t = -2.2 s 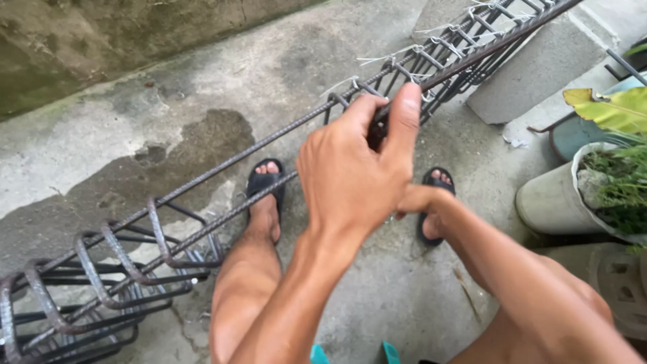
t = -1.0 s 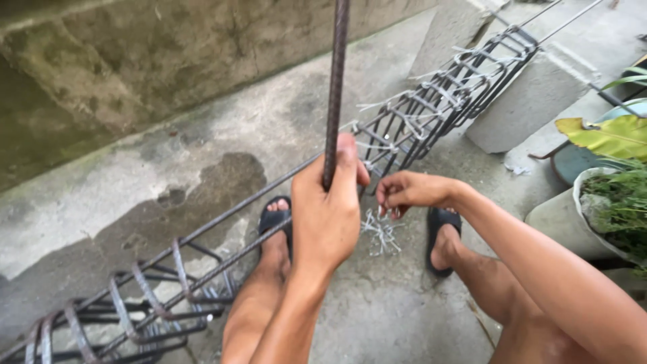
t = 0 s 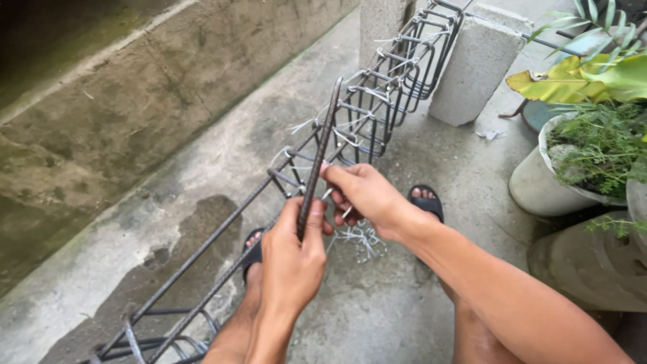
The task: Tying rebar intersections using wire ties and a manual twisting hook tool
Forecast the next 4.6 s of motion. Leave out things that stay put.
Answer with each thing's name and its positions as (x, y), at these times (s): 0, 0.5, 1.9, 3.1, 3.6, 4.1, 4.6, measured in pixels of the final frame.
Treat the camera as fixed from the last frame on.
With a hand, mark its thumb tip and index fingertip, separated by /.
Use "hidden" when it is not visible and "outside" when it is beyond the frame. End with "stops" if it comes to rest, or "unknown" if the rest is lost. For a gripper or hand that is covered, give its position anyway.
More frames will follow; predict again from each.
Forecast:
steel rebar twisting hook: (314, 177) (315, 180) (353, 192) (281, 198) (250, 197) (281, 182) (390, 208)
folded silver wire tie: (332, 194) hidden hidden (282, 227) (277, 203) (307, 212) (360, 205)
left hand: (317, 212)/(322, 211) (321, 208)/(331, 221) (355, 228)/(361, 223) (282, 212)/(301, 234) (280, 210)/(288, 204) (321, 219)/(319, 209) (371, 240)/(370, 219)
right hand: (326, 168)/(343, 201) (324, 177)/(334, 204) (333, 182)/(348, 196) (319, 218)/(309, 205) (308, 199)/(296, 162) (309, 185)/(304, 195) (335, 150)/(325, 171)

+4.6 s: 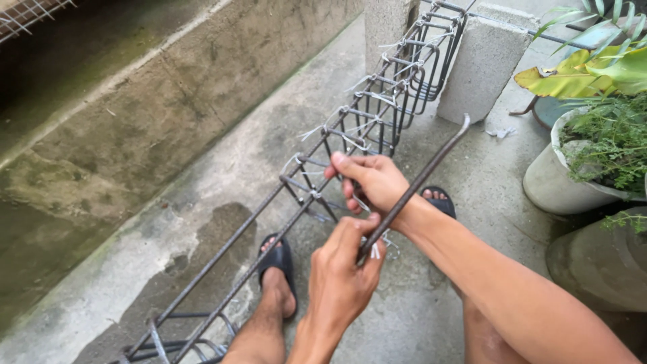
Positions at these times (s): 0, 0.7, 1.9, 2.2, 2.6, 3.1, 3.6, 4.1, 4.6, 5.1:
steel rebar twisting hook: (394, 212) (348, 189) (297, 188) (293, 188) (284, 196) (305, 195) (268, 191) (266, 188) (254, 184) (263, 194)
folded silver wire tie: (366, 210) (365, 204) (328, 171) (328, 173) (324, 174) (329, 155) (302, 208) (298, 211) (289, 216) (298, 210)
left hand: (377, 245)/(375, 224) (364, 229)/(366, 222) (316, 202)/(320, 210) (320, 197)/(325, 210) (297, 197)/(313, 205) (323, 219)/(324, 217) (295, 211)/(302, 206) (292, 213)/(296, 212) (274, 212)/(290, 216) (278, 217)/(297, 221)
right hand: (339, 157)/(330, 178) (351, 143)/(339, 156) (322, 177)/(320, 166) (319, 182)/(320, 168) (320, 177)/(320, 163) (337, 157)/(320, 162) (313, 222)/(292, 217) (312, 236)/(295, 220) (311, 236)/(308, 228) (319, 221)/(318, 215)

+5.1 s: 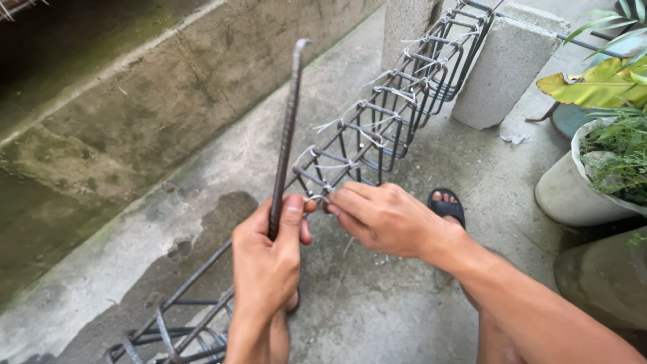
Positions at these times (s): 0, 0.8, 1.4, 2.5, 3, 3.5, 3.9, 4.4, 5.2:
steel rebar twisting hook: (281, 180) (296, 185) (268, 176) (308, 177) (337, 199) (328, 198) (323, 194) (347, 207) (325, 214)
folded silver wire tie: (315, 199) (315, 208) (310, 212) (361, 163) (387, 125) (367, 134) (355, 134) (360, 128) (359, 177)
left hand: (295, 205)/(313, 210) (322, 217)/(323, 211) (294, 213)/(303, 211) (310, 207)/(323, 205) (332, 230)/(339, 209) (324, 224)/(319, 196) (323, 213)/(314, 202) (335, 208)/(358, 225) (359, 222)/(344, 208)
right hand: (337, 211)/(336, 206) (337, 199)/(336, 213) (336, 223)/(327, 217) (372, 174)/(363, 175) (392, 134)/(382, 127) (369, 159)/(366, 137) (356, 168)/(350, 141) (361, 145)/(349, 130) (357, 153)/(344, 144)

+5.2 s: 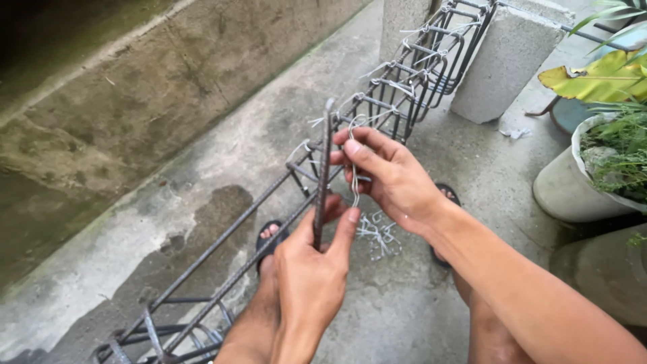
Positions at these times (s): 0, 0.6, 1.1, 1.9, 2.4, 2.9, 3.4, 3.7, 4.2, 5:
steel rebar twisting hook: (319, 212) (352, 215) (327, 211) (293, 207) (299, 202) (300, 196) (282, 198) (273, 198) (291, 203) (291, 200)
folded silver wire tie: (354, 174) (375, 183) (380, 181) (360, 196) (340, 189) (347, 179) (341, 193) (341, 197) (337, 207) (345, 164)
left hand: (354, 220)/(339, 206) (369, 229)/(379, 236) (360, 233)/(372, 241) (324, 238)/(331, 241) (319, 224)/(325, 225) (326, 215)/(339, 219) (332, 227)/(332, 212) (330, 229)/(325, 217) (332, 229)/(332, 222) (327, 197)/(325, 203)
right hand: (352, 149)/(338, 140) (370, 131)/(355, 133) (396, 129)/(365, 133) (375, 151)/(365, 177) (350, 153)/(340, 167) (363, 140)/(349, 157) (353, 150)/(341, 149) (354, 153)/(342, 152) (336, 183)/(328, 175) (320, 222)/(302, 206)

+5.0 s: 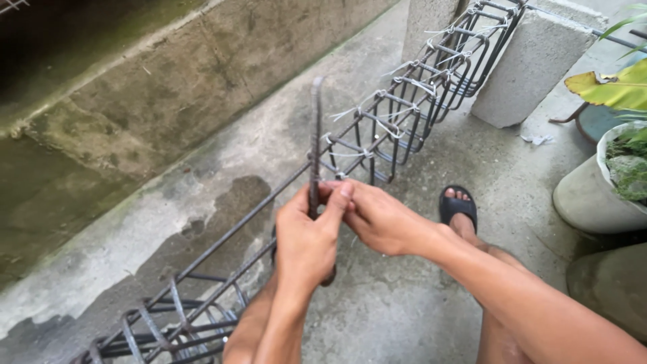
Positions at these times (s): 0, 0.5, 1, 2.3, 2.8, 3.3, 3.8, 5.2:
steel rebar twisting hook: (314, 187) (364, 202) (284, 170) (286, 190) (287, 192) (287, 191) (278, 198) (297, 192)
folded silver wire tie: (369, 156) (374, 136) (412, 109) (335, 137) (317, 129) (324, 121) (321, 155) (329, 144)
left hand: (350, 186)/(347, 192) (369, 205)/(374, 187) (297, 180)/(286, 168) (293, 196)/(292, 188) (294, 196)/(294, 190) (292, 197)/(294, 191) (284, 208)/(275, 190) (293, 219)/(294, 196)
right hand: (340, 211)/(324, 195) (359, 146)/(355, 164) (413, 108)/(397, 122) (336, 143)/(336, 151) (316, 135)/(320, 137) (322, 123)/(324, 123) (313, 159)/(314, 149) (326, 174)/(323, 171)

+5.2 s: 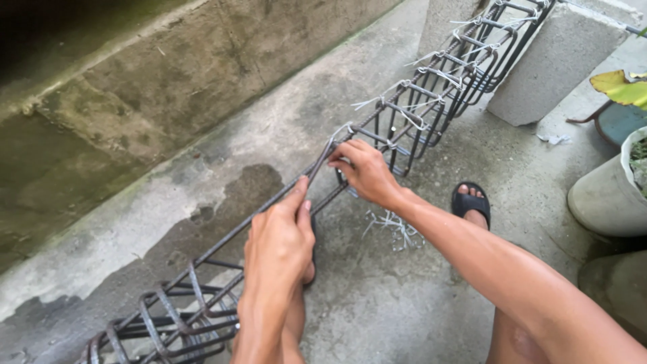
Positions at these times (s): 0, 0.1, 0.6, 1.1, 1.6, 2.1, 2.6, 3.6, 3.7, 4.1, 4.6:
steel rebar twisting hook: (308, 182) (304, 185) (302, 184) (313, 185) (321, 196) (280, 198) (281, 145) (265, 135) (265, 136) (257, 139) (250, 156)
folded silver wire tie: (341, 133) (339, 134) (334, 132) (332, 128) (327, 125) (321, 128) stops
left hand: (304, 209)/(304, 186) (302, 208)/(303, 181) (300, 206)/(304, 183) (311, 213)/(313, 186) (321, 227)/(317, 196) (278, 214)/(277, 194) (290, 198)/(271, 135) (202, 124)/(213, 114) (195, 123)/(213, 113) (225, 105)/(219, 120) (191, 115)/(204, 147)
right hand: (336, 165)/(333, 161) (334, 158)/(335, 153) (331, 145)/(333, 138) (331, 132)/(332, 126) (329, 131)/(331, 126) (326, 135)/(318, 136) (324, 137)/(318, 136) (323, 132)/(313, 135) (324, 133)/(313, 135) (326, 153)/(311, 137) (314, 165)/(315, 131)

